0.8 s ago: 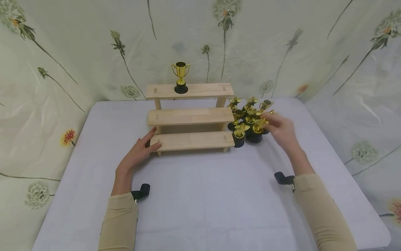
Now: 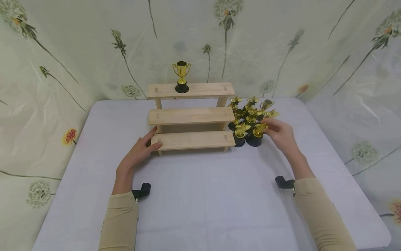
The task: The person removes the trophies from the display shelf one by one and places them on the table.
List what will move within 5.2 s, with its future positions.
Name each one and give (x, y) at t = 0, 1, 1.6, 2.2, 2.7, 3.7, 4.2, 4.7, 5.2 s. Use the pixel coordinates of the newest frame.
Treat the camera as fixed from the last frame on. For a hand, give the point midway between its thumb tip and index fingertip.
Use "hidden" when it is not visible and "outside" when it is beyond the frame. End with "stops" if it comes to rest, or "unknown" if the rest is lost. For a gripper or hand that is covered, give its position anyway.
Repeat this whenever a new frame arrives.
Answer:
right hand: (268, 126) (267, 127) (266, 127) (267, 122) (254, 111) (235, 99) (228, 92) (214, 85) (205, 77)

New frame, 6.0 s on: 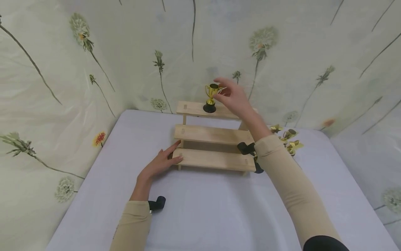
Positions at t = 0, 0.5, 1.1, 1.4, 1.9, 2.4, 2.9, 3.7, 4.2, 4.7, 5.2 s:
gold cup trophy with black base: (212, 98) (212, 98) (217, 101) (222, 102) (227, 104) (233, 106) (240, 109) (251, 111) (259, 112) (268, 115) (272, 118)
right hand: (220, 89) (219, 91) (224, 93) (229, 94) (233, 96) (240, 98) (247, 101) (260, 103) (268, 104) (276, 106) (281, 110)

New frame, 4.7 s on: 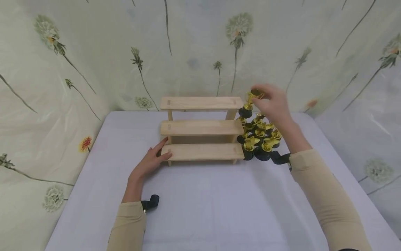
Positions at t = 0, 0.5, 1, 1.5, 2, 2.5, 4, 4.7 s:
gold cup trophy with black base: (250, 103) (254, 106) (262, 114) (272, 120) (281, 124) (288, 126) (282, 145) (282, 146)
right hand: (256, 94) (262, 98) (270, 105) (280, 110) (291, 113) (297, 117) (290, 139) (291, 140)

